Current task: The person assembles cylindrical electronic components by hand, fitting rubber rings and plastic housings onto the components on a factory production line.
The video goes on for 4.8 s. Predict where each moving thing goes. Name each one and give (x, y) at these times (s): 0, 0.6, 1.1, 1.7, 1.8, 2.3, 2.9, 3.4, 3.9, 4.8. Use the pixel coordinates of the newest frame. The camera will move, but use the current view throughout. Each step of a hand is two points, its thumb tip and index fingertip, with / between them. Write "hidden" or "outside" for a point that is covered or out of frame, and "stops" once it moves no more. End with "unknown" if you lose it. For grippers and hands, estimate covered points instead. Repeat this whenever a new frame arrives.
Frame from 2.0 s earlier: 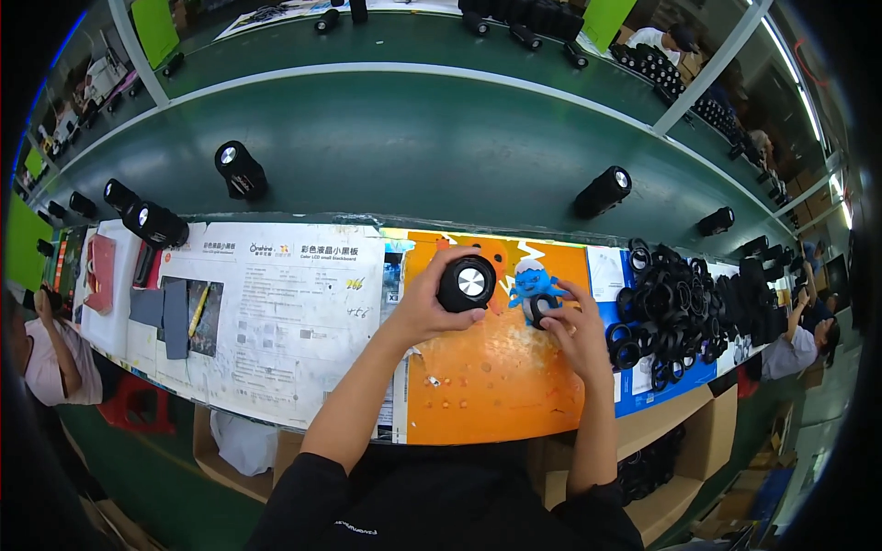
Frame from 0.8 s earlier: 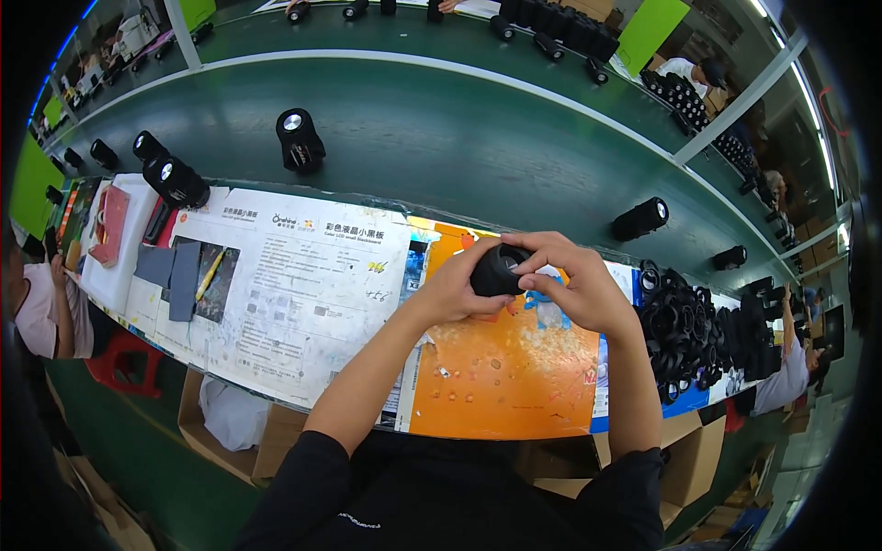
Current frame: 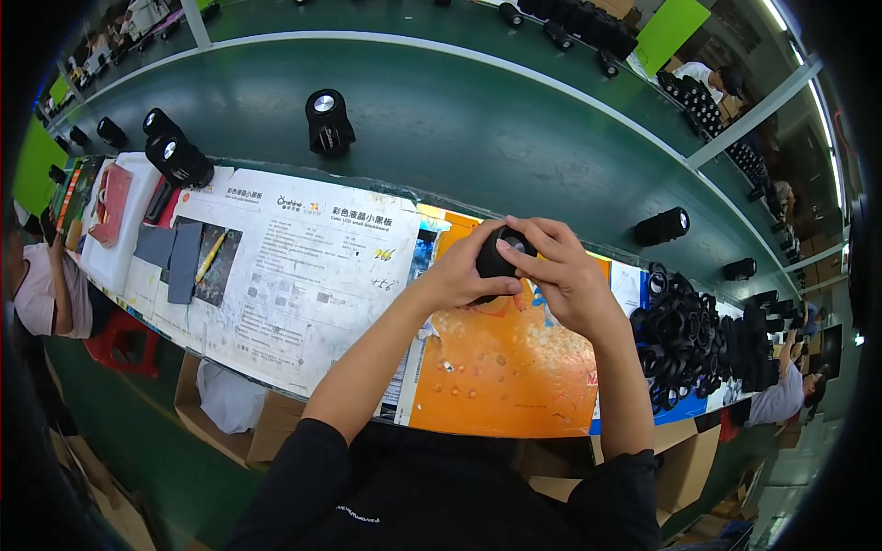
black cylindrical speaker: (502, 259) (506, 276) (492, 285) (467, 245) (467, 252) (475, 264) (540, 190) (563, 175) (659, 220) (659, 220)
black cylindrical speaker: (328, 123) (328, 123) (328, 123) (328, 123) (328, 123) (328, 123) (328, 123) (443, 136) (486, 193) (478, 273)
left hand: (523, 289)/(510, 224) (519, 283)/(513, 240) (513, 294)/(508, 257) (427, 200)/(464, 200) (438, 208)/(467, 200) (454, 218)/(454, 212) (460, 227)/(455, 206) (446, 169)/(415, 110) (464, 182)/(433, 157) (431, 248)/(445, 214)
right hand: (532, 272)/(500, 249) (472, 202)/(479, 217) (474, 223)/(472, 231) (491, 267)/(490, 245) (503, 264)/(493, 247) (494, 275)/(499, 258) (539, 177)/(566, 158) (551, 180)/(574, 148) (482, 276)/(511, 234) (449, 310)/(477, 258)

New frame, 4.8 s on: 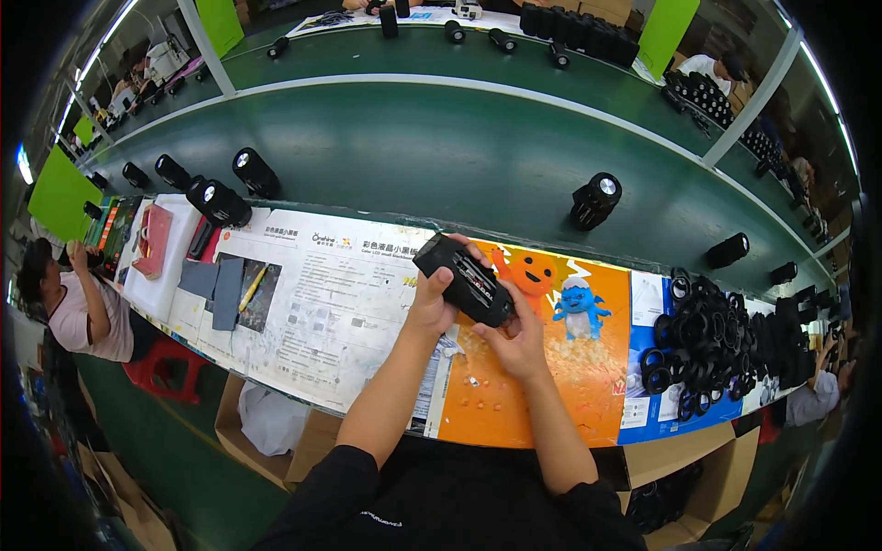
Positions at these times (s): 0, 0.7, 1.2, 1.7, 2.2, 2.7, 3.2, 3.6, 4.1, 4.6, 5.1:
black cylindrical speaker: (464, 280) (470, 290) (507, 289) (545, 297) (522, 299) (509, 294) (511, 299) (499, 295) stops
black rubber ring: hidden hidden hidden (653, 380) (585, 334) (561, 324) (532, 274) (532, 267) (520, 282) stops
left hand: (449, 269)/(462, 239) (466, 274)/(472, 243) (457, 260)/(459, 241) (500, 297)/(488, 257) (512, 320)/(503, 274) (517, 316)/(503, 266) (527, 324)/(518, 269) (530, 318)/(516, 261) (531, 319)/(525, 266) (536, 320)/(524, 261) (536, 314)/(524, 260)
right hand: (473, 328)/(497, 278) (478, 325)/(499, 277) (555, 329)/(560, 312) (658, 382)/(670, 379) (588, 327)/(603, 327) (565, 340)/(565, 327) (548, 287)/(544, 277) (545, 280)/(541, 270) (534, 299)/(531, 289) (535, 304)/(508, 281) (541, 298)/(508, 276)

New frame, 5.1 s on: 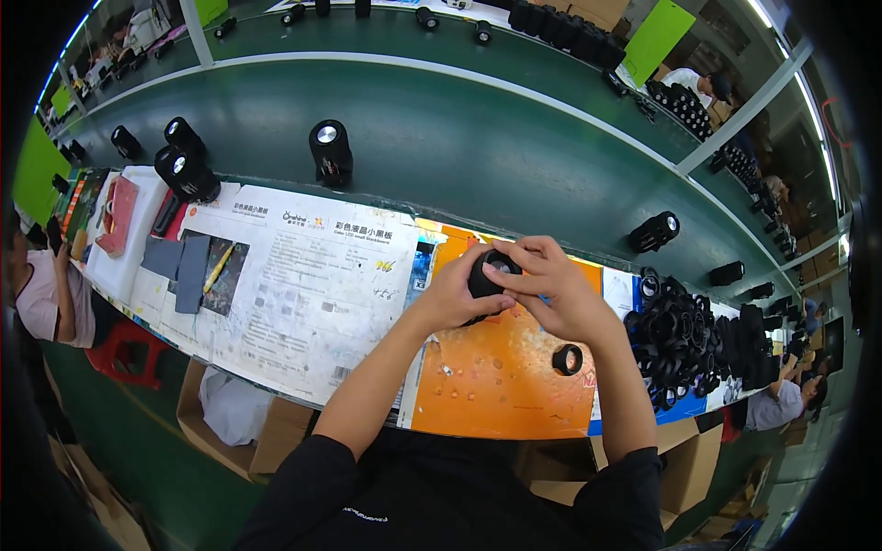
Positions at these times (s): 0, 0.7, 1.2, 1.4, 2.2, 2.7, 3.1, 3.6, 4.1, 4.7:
black cylindrical speaker: (489, 278) (490, 279) (462, 260) (531, 202) (631, 211) stops
black cylindrical speaker: (331, 153) (331, 153) (331, 153) (331, 153) (475, 223) (459, 261) (460, 262) (461, 267) (472, 274) (501, 280)
black rubber ring: (566, 360) (566, 360) (566, 360) (566, 360) (566, 360) (566, 360) (566, 360) (566, 360) (566, 360) (560, 338)
left hand: (513, 304)/(502, 250) (511, 309)/(501, 262) (447, 231)/(449, 210) (405, 208)/(374, 182) (460, 209)/(434, 196) (454, 243)/(448, 224) (439, 262)/(455, 228) (452, 262)/(458, 237) (442, 255)/(452, 238) (480, 283)/(468, 243)
right hand: (520, 288)/(490, 265) (461, 239)/(461, 248) (504, 265)/(482, 255) (536, 189)/(556, 175) (457, 275)/(499, 224) (444, 308)/(473, 258) (446, 316)/(475, 267) (448, 315)/(472, 270) (448, 320)/(470, 274) (555, 352)/(563, 343)

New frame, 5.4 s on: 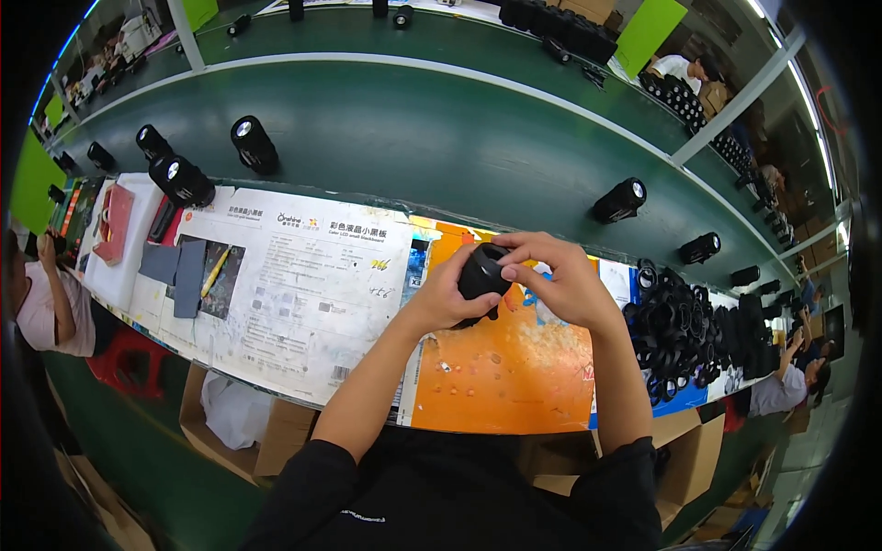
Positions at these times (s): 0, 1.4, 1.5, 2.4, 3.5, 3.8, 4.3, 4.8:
black cylindrical speaker: (480, 281) (481, 281) (480, 286) (485, 292) (444, 256) (443, 245) (437, 248) (458, 233)
left hand: (498, 300)/(487, 251) (506, 293)/(494, 253) (507, 297)/(494, 257) (505, 297)/(490, 252) (411, 218)/(450, 220) (400, 220)/(434, 211) (417, 223)/(416, 206) (430, 224)/(415, 200)
right hand: (510, 274)/(505, 263) (466, 232)/(465, 236) (444, 231)/(447, 247) (464, 240)/(459, 248) (476, 241)/(464, 231) (476, 251)/(466, 228) (441, 272)/(453, 227) (476, 237)/(488, 221)

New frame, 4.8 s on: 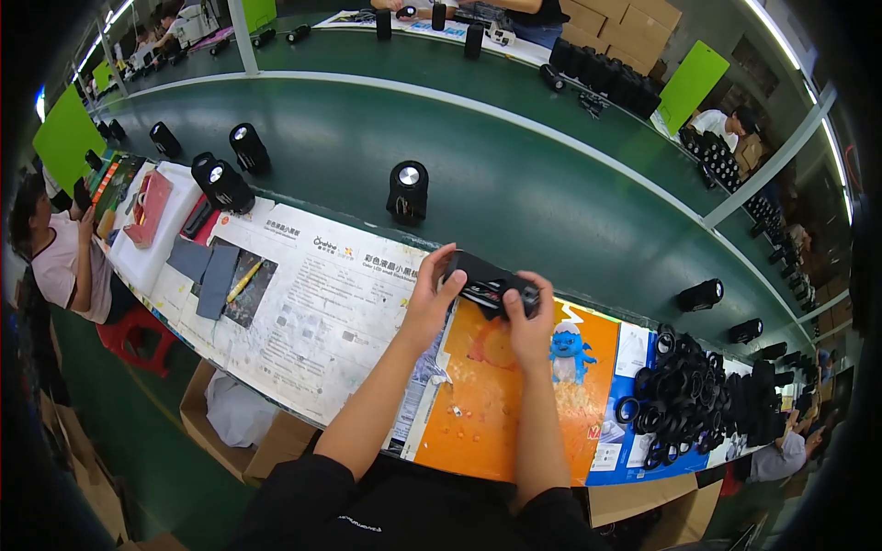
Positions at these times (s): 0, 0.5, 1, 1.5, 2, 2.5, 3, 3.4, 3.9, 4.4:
black cylindrical speaker: (489, 287) (570, 231) (685, 300) stops
black cylindrical speaker: (408, 193) (427, 196) (527, 306) (505, 301) (500, 310) (499, 318) (573, 343) (588, 351) (551, 340) (525, 335)
black rubber ring: hidden hidden hidden hidden hidden hidden (675, 337) (670, 337) (571, 344) (585, 341)
left hand: (463, 272)/(452, 246) (446, 206)/(414, 168) (503, 283)/(488, 262) (479, 289)/(477, 263) (490, 296)/(486, 274) (502, 312)/(493, 281) (485, 303)/(486, 286) (502, 317)/(500, 291) (498, 327)/(501, 279) (502, 313)/(499, 289)
right hand: (506, 290)/(520, 275) (557, 228)/(575, 199) (492, 337)/(535, 298) (481, 347)/(514, 304) (474, 355)/(505, 313) (478, 356)/(506, 314) (524, 358)/(537, 332) (667, 356)/(665, 345) (572, 341)/(580, 323) (580, 353)/(584, 347)

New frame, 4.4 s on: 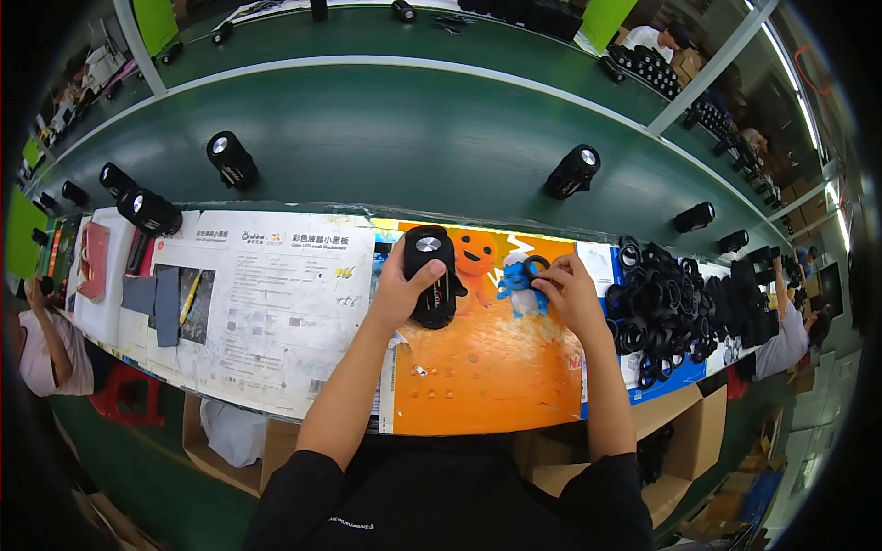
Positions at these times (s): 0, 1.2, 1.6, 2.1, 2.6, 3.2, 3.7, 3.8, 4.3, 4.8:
black cylindrical speaker: (430, 275) (458, 283) (460, 284) (458, 291) (460, 295) (430, 270) (433, 279) (436, 280) (444, 276) (493, 218)
black rubber ring: (537, 269) (457, 264) (456, 268) hidden hidden hidden hidden hidden hidden hidden
left hand: (439, 259)/(433, 234) (486, 305)/(472, 244) (489, 302)/(471, 244) (484, 308)/(470, 259) (483, 317)/(473, 260) (391, 231)/(427, 230) (423, 245)/(427, 235) (427, 248)/(430, 236) (434, 250)/(424, 225) (419, 242)/(400, 212)
right hand: (538, 283)/(541, 276) (487, 287)/(458, 260) (490, 291)/(451, 268) (431, 231)/(433, 238) (442, 253)/(443, 265) (473, 272)/(456, 261) (473, 288)/(464, 273) (478, 286)/(465, 278) (489, 285)/(476, 272) (501, 201)/(523, 183)

